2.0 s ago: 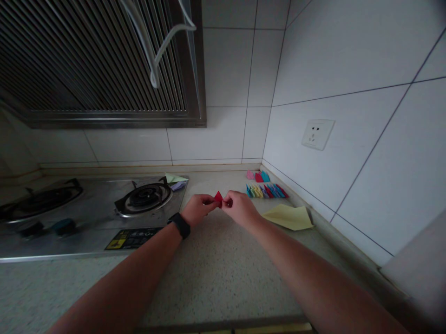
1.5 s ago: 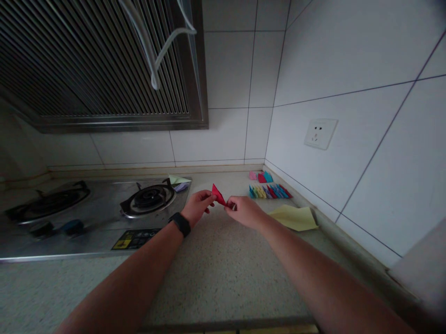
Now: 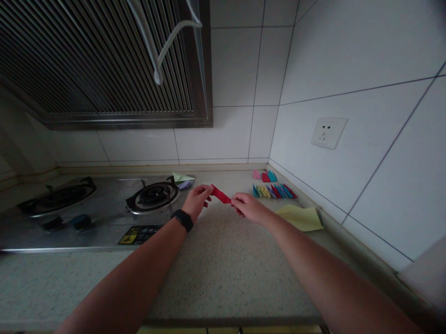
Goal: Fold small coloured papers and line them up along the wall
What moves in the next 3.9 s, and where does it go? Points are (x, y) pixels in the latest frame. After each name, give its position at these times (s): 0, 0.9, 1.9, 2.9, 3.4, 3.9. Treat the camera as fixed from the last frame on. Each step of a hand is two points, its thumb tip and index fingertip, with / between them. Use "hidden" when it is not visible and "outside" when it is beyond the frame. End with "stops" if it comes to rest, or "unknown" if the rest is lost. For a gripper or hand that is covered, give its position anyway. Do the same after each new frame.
left hand: (213, 187)/(214, 192) (213, 189)/(212, 189) (216, 191)/(214, 191) (209, 189)/(210, 190) (213, 188)/(212, 189) (226, 197)/(228, 205)
right hand: (232, 201)/(233, 208) (239, 197)/(236, 198) (242, 195)/(236, 192) (230, 206)/(228, 205) (235, 203)/(236, 205) (232, 202)/(234, 203)

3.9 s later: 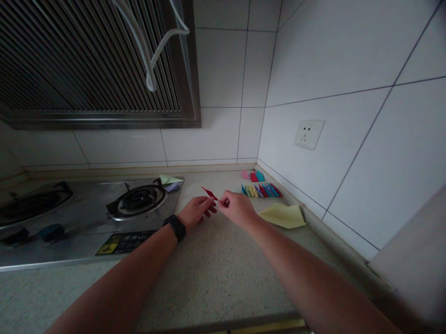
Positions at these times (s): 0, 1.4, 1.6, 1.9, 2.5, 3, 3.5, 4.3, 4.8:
red folded paper: (210, 194) (241, 190) stops
left hand: (214, 198)/(217, 206) (236, 192)/(232, 196) (239, 193)/(234, 197) (239, 196)/(237, 198) (242, 200)/(239, 200) (240, 200)/(238, 199) (240, 198)/(238, 199) (239, 198)/(238, 195) (239, 198)/(238, 195)
right hand: (220, 203)/(222, 204) (230, 237)/(232, 235) (226, 239)/(228, 236) (227, 238)/(229, 235) (249, 203)/(250, 206) (244, 197)/(249, 195) stops

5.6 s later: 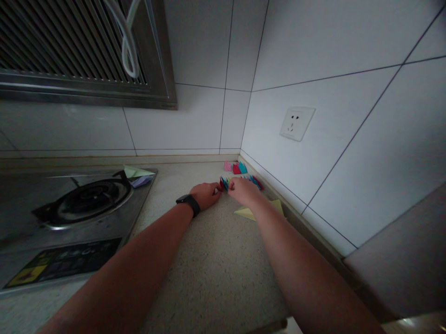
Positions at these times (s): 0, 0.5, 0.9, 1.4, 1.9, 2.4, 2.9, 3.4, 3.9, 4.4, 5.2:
purple folded paper: (141, 181) (141, 181) (141, 181) (141, 181) (141, 181) (143, 179) (191, 189) (200, 190) (201, 193) (199, 197) (197, 205)
left hand: (220, 193)/(221, 191) (220, 194)/(221, 191) (219, 192)/(219, 191) (208, 187)/(207, 187) (142, 187)/(140, 179) (142, 186)/(140, 180) (185, 194)/(187, 189) (197, 197)/(198, 193) (198, 197)/(202, 197) (200, 201)/(199, 201) (199, 200)/(196, 203)
right hand: (231, 191)/(231, 190) (234, 183)/(234, 183) (233, 174)/(232, 175) (206, 187)/(207, 192) (203, 198)/(203, 200) (205, 196)/(207, 200) (212, 191)/(211, 191) (214, 184)/(212, 180) (203, 194)/(205, 194) (201, 199)/(202, 199) (201, 206)/(203, 208)

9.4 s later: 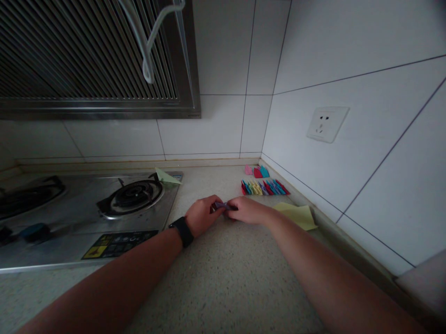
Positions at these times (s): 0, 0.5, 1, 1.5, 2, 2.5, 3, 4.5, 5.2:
right hand: (228, 215)/(230, 217) (228, 215)/(229, 217) (228, 215)/(229, 216) (228, 215)/(229, 217) (226, 204)/(230, 208) (226, 197)/(230, 200) (227, 193)/(231, 202) stops

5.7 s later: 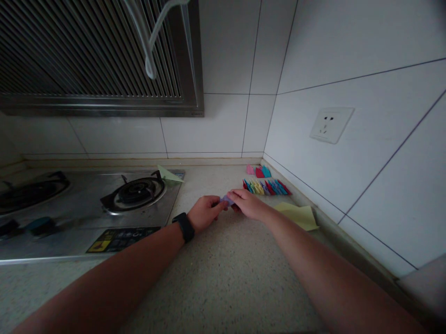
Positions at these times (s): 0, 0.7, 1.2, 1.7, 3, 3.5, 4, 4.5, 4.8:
left hand: (228, 202)/(227, 211) (227, 198)/(229, 207) (228, 199)/(231, 207) (229, 201)/(230, 213) (226, 196)/(226, 209) (221, 192)/(222, 199) stops

